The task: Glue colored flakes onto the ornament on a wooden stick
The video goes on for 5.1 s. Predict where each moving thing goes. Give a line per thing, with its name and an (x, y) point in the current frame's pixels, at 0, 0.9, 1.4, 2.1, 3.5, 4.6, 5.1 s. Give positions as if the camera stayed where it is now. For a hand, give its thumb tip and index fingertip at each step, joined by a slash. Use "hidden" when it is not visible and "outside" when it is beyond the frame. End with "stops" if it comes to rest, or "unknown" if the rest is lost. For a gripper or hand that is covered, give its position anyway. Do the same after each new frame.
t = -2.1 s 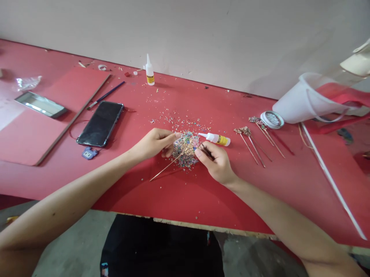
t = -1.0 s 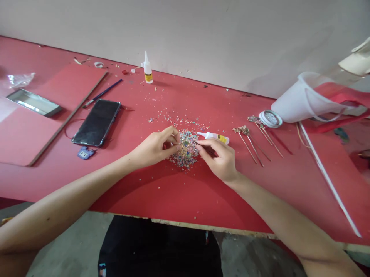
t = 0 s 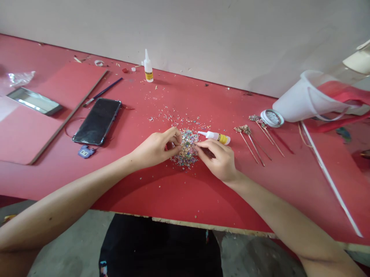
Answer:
left hand: (179, 148)/(180, 145) (178, 149)/(180, 145) (177, 149)/(180, 145) (177, 149)/(179, 146) (178, 149)/(180, 146) (183, 149)/(185, 151) (182, 150)/(184, 152)

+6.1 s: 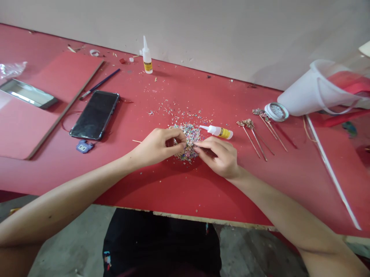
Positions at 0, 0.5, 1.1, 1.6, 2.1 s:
thin stick with ornament head: (188, 144) (189, 145) (187, 141) (184, 144) (179, 143)
left hand: (183, 146)/(184, 149) (183, 146)/(184, 149) (183, 142)/(186, 144) (187, 141)/(186, 145) (181, 135)/(181, 141)
right hand: (197, 151)/(194, 146) (197, 150)/(194, 146) (198, 144)/(194, 138) (195, 149)/(191, 143) (197, 148)/(192, 144)

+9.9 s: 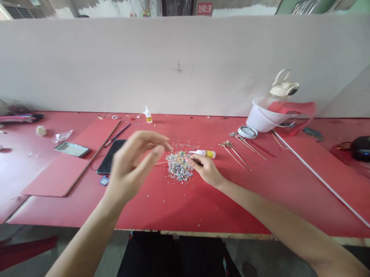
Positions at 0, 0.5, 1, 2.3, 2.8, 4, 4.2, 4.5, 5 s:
thin stick with ornament head: (169, 162) (180, 158) (173, 156) (170, 166) (171, 166) (175, 165) (175, 165) (178, 166) (178, 165)
metal tweezers: (197, 162) (195, 160) (197, 158) (196, 162) (196, 162) (196, 159) (196, 158) (196, 158) (192, 154)
left hand: (168, 151)/(171, 147) (179, 161)/(183, 155) (173, 157)/(175, 150) (175, 164)/(178, 156) (175, 165)/(178, 157) (179, 158)/(179, 148) (180, 158)/(179, 148) (179, 160)/(181, 147) (177, 158)/(177, 146)
right hand: (188, 160)/(195, 168) (187, 160)/(190, 166) (193, 160)/(191, 160) (193, 163)/(189, 160) (193, 163)/(189, 160) (194, 162)/(192, 160) (194, 161)/(191, 159) (194, 162)/(191, 157) (186, 154)/(184, 152)

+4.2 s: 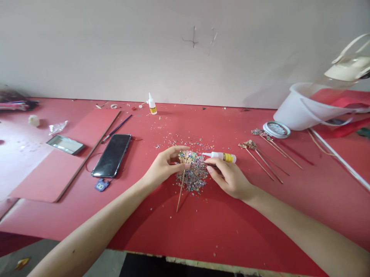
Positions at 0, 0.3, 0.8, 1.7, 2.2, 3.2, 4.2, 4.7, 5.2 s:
left hand: (191, 166)/(190, 150) (190, 167)/(192, 149) (187, 164)/(188, 148) (187, 168)/(187, 148) (186, 167)/(187, 147) (184, 163)/(185, 148) (185, 166)/(186, 149) stops
right hand: (209, 169)/(204, 164) (208, 169)/(205, 162) (199, 159)/(196, 156) (195, 155)/(193, 154) (195, 157)/(197, 161) (196, 156)/(201, 161) (196, 156)/(197, 160) (202, 155)/(204, 163) (198, 157)/(202, 162)

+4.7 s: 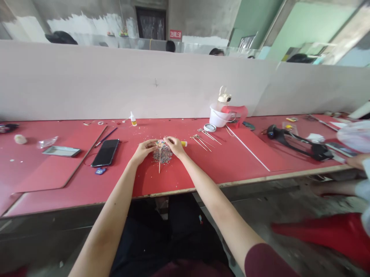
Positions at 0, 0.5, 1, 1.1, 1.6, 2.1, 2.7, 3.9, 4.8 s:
thin stick with ornament head: (160, 152) (160, 153) (160, 153) (159, 153) (159, 153) (160, 152) (163, 149) (160, 152) (157, 143)
left hand: (159, 147)/(159, 140) (158, 147)/(159, 140) (158, 147)/(158, 140) (158, 147)/(158, 140) (158, 147)/(158, 140) (158, 148)/(158, 139) (149, 142)/(149, 133) (159, 147)/(158, 137) (155, 143)/(155, 137)
right hand: (165, 138)/(168, 144) (164, 140)/(168, 145) (164, 140)/(166, 145) (164, 140)/(166, 145) (164, 140)/(167, 145) (163, 140)/(167, 146) (166, 137)/(168, 141) (163, 139)/(163, 145) (161, 145)/(164, 147)

